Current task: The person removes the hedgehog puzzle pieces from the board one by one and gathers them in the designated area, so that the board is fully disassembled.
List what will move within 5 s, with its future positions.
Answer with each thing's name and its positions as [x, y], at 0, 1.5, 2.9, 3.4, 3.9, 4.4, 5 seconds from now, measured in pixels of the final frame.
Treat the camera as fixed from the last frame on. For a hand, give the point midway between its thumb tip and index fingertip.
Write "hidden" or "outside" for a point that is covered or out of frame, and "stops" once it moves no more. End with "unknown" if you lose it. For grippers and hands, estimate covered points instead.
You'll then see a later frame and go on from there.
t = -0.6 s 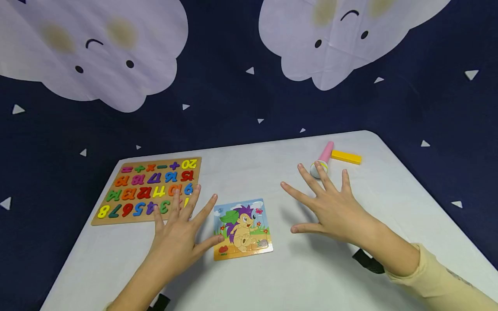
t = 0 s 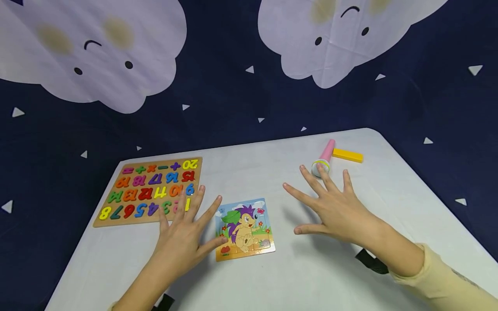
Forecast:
left hand: [225, 218] [243, 220] stops
right hand: [290, 208] [261, 210] stops

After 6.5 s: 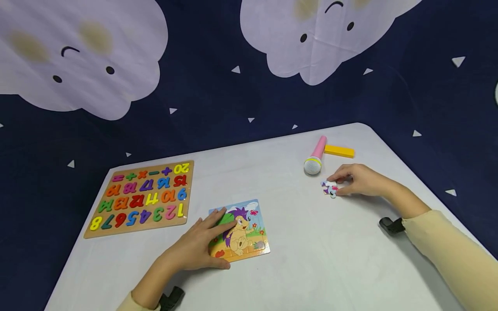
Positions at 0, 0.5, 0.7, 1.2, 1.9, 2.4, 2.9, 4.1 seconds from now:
right hand: [333, 189] [334, 188] [334, 188] [318, 186] [269, 196] [249, 206] [240, 215] [238, 216]

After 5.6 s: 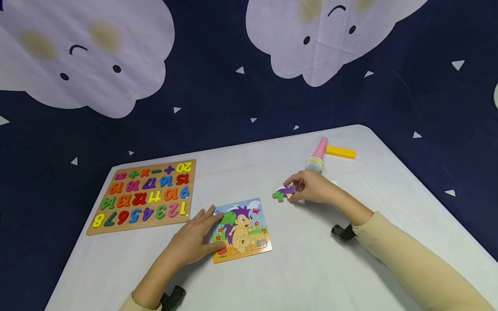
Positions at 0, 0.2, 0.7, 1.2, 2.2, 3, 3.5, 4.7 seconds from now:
jigsaw piece with purple spikes and green leaves: [284, 193] [291, 192] [302, 191] stops
right hand: [288, 195] [295, 193] [306, 193] [308, 193] [303, 191] [245, 207] [223, 217] [219, 218]

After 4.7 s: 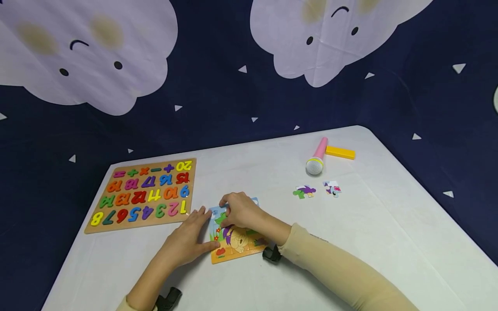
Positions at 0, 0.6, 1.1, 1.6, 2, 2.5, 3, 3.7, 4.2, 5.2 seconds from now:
jigsaw piece with blue sky and green leaves: [219, 216] [219, 216] [219, 215] [219, 215] [226, 212] [248, 202] [268, 196] [276, 195] [277, 196] hidden
right hand: [220, 217] [220, 218] [222, 218] [223, 218] [231, 214] [249, 203] [270, 196] [279, 196] [281, 197] [261, 212]

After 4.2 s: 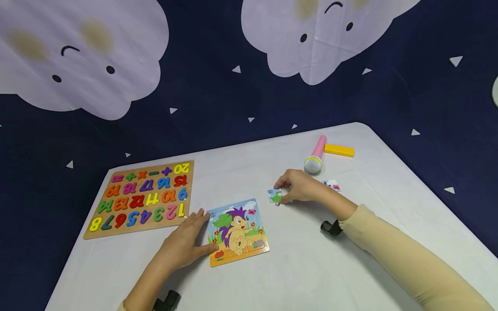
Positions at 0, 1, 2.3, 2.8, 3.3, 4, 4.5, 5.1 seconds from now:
jigsaw piece with hedgehog face and red flower: [249, 225] [249, 225] [249, 225] [249, 226] [249, 224] [255, 218] [286, 200] [318, 198]
left hand: [214, 231] [231, 238] [235, 243] stops
right hand: [279, 197] [259, 213] [249, 228] [248, 229] [249, 229] [259, 222] [288, 204] [321, 199]

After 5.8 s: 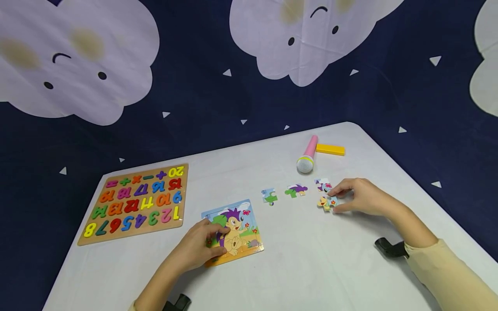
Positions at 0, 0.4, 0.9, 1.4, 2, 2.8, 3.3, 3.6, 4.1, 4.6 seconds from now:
left hand: [230, 243] [230, 243] [230, 243] [230, 243] [225, 243] [218, 246] stops
right hand: [331, 205] [335, 206] [335, 207] [335, 207] [323, 196] [275, 194] [250, 217] [241, 225] [233, 232] [230, 230]

